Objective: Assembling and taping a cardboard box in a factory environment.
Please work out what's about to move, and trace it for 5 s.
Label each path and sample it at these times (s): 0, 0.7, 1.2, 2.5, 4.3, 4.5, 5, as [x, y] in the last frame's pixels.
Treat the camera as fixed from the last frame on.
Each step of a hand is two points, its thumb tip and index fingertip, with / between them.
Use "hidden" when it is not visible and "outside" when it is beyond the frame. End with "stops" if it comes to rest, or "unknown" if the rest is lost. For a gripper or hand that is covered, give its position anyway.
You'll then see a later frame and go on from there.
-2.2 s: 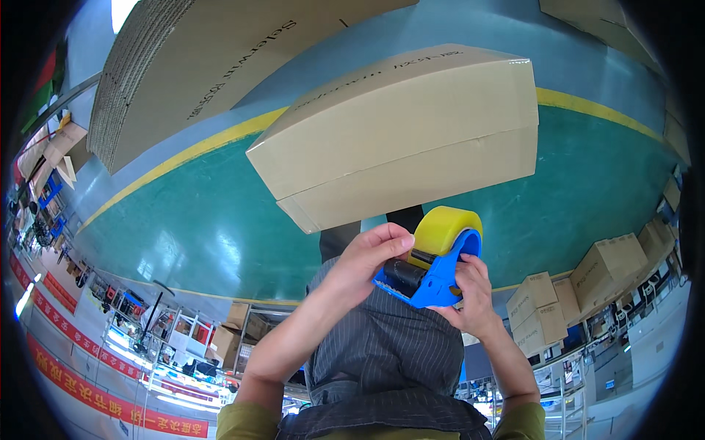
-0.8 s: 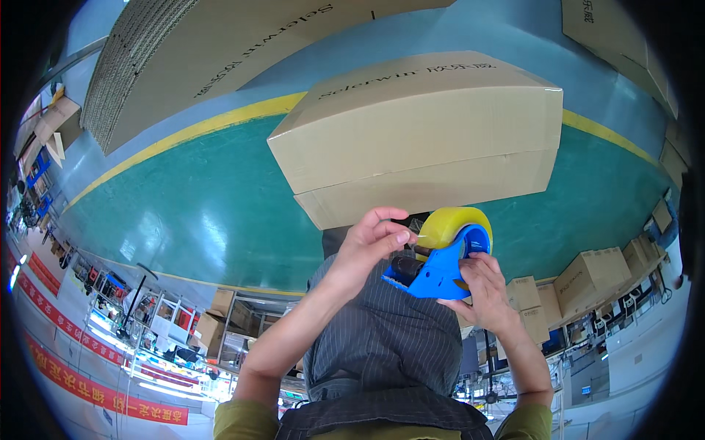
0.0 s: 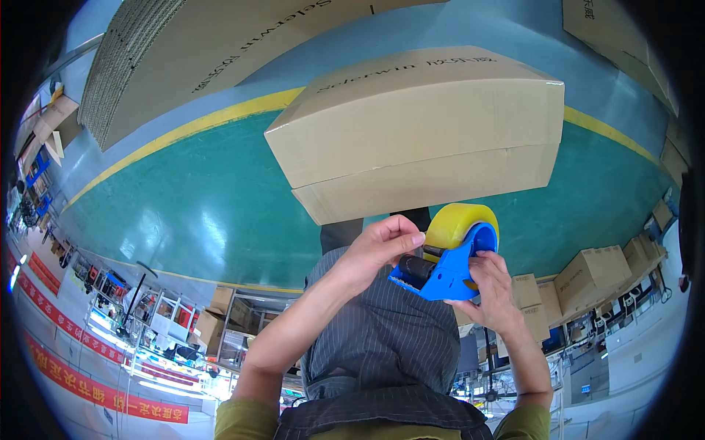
blue tape dispenser with yellowish tape roll: [449, 255] [454, 252] [452, 250] [445, 166] [442, 200] [446, 279] [427, 231]
left hand: [420, 237]/[420, 245] [423, 225]/[425, 236] [420, 228]/[416, 224] [413, 56]/[398, 45] [394, 169]/[392, 137] [395, 169]/[393, 137] [388, 160]/[387, 126]
right hand: [447, 300]/[465, 266] [450, 297]/[470, 261] [444, 299]/[469, 260] [448, 191]/[462, 178] [443, 230]/[460, 213] [444, 298]/[460, 283] [427, 243]/[438, 240]

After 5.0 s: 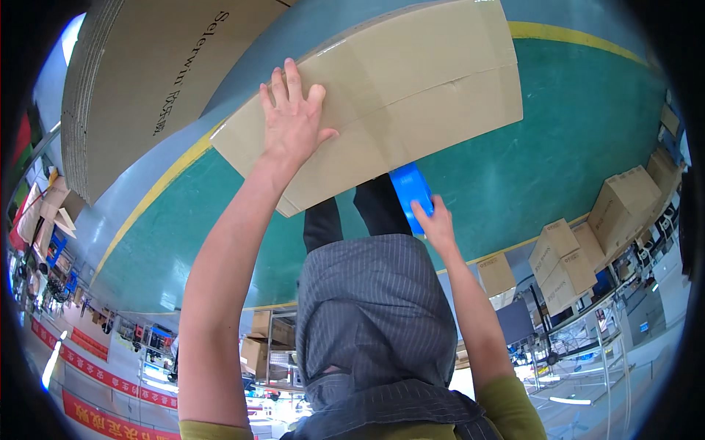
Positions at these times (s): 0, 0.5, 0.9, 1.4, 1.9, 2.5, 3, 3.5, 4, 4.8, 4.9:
blue tape dispenser with yellowish tape roll: [412, 195] [409, 183] [378, 181] [392, 252] [336, 259] [330, 255] [318, 300] [309, 317] [330, 261] [327, 179] [328, 168]
large brown cardboard box: [374, 101] [372, 97] [380, 98] [369, 87] stops
left hand: [328, 129]/[309, 96] [325, 129]/[306, 94] [337, 129]/[317, 92] [306, 221]/[341, 210] [268, 273]/[303, 249] [299, 266]/[308, 263] [286, 290]/[280, 283] [277, 306]/[263, 307] [274, 261]/[268, 242] [231, 211]/[233, 209] [227, 197]/[229, 198]
right hand: [414, 207]/[430, 201] [409, 171]/[415, 179] [401, 154]/[392, 158] [397, 292]/[414, 254] [388, 289]/[381, 247] [377, 288]/[342, 267] [373, 336]/[349, 288] [368, 363]/[349, 303] [356, 302]/[335, 246] [342, 211]/[336, 155] [344, 194]/[336, 141]

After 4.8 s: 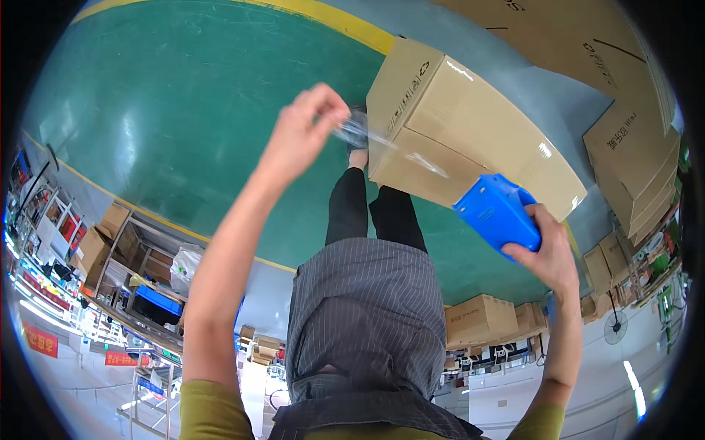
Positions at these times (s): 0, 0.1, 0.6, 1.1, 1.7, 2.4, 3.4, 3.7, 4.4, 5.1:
blue tape dispenser with yellowish tape roll: [498, 213] [493, 202] [486, 187] [466, 170] [468, 170] [470, 172] [537, 231] [585, 263] [544, 198] [538, 192]
large brown cardboard box: [465, 132] [465, 132] [465, 132] [465, 132] [465, 132] [465, 132] [476, 152] [455, 149] [542, 175] [539, 174]
left hand: [346, 113]/[341, 112] [344, 90]/[337, 92] [331, 89]/[325, 88] [333, 82]/[328, 80] [382, 93]/[379, 91] [420, 142]/[400, 103] [385, 93]/[353, 79] [348, 85]/[319, 76] [533, 216]/[534, 209] [536, 227]/[539, 221]
right hand: [504, 248]/[524, 213] [501, 235]/[522, 201] [490, 211]/[514, 185] [472, 184]/[499, 169] [471, 186]/[500, 172] [472, 189]/[500, 173] [531, 258]/[538, 235] [583, 276]/[592, 263] [533, 200]/[542, 194] [537, 198]/[530, 196]

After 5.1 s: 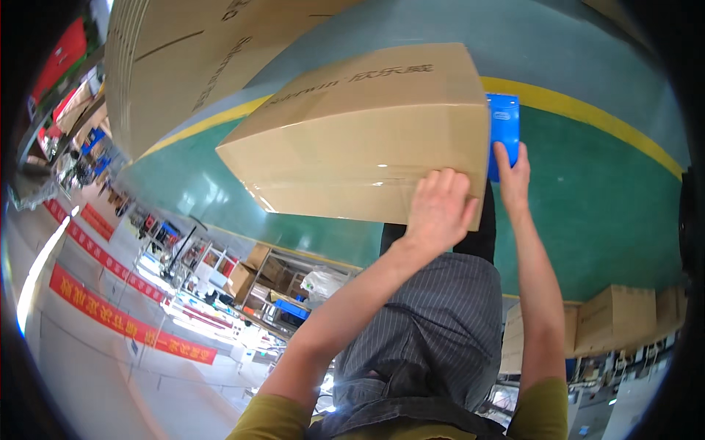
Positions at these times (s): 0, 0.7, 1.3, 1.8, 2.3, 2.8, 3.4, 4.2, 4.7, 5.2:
blue tape dispenser with yellowish tape roll: [503, 132] [508, 151] [492, 115] [579, 83] [584, 228] [470, 289] [454, 294] [423, 225] [426, 226] [430, 237]
large brown cardboard box: [363, 143] [336, 149] [338, 157] [399, 153] [381, 155] [388, 145] stops
left hand: [467, 200]/[459, 190] [282, 153]/[264, 136] [215, 183]/[214, 179] [253, 175]/[267, 165] [489, 178]/[500, 144] [437, 245]/[458, 221] [436, 271]/[454, 267] [418, 63]/[406, 46] [424, 70]/[401, 38] [404, 115]/[392, 72]
right hand: [494, 145]/[501, 144] [488, 138]/[504, 140] [476, 130]/[502, 138] [571, 135]/[578, 137] [582, 237]/[583, 229] [451, 328]/[494, 296] [437, 329]/[475, 298] [415, 255]/[445, 236] [417, 255]/[447, 238] [423, 265]/[451, 247]

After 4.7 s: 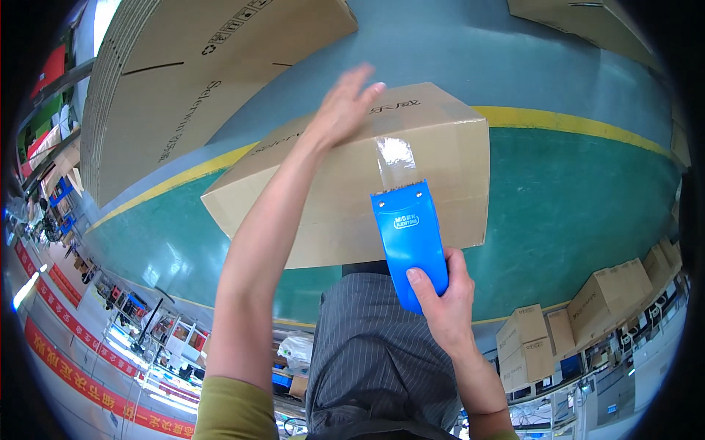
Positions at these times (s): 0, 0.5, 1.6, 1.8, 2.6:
blue tape dispenser with yellowish tape roll: [410, 242] [416, 254] [422, 341] [419, 307] [422, 265]
large brown cardboard box: [352, 178] [352, 178] hidden hidden [368, 188]
left hand: [388, 99]/[364, 75] [374, 141]/[360, 103] unknown
right hand: [407, 271]/[432, 252] [414, 282]/[437, 262] [420, 352]/[433, 344] [418, 315]/[429, 312] [431, 266]/[422, 253]

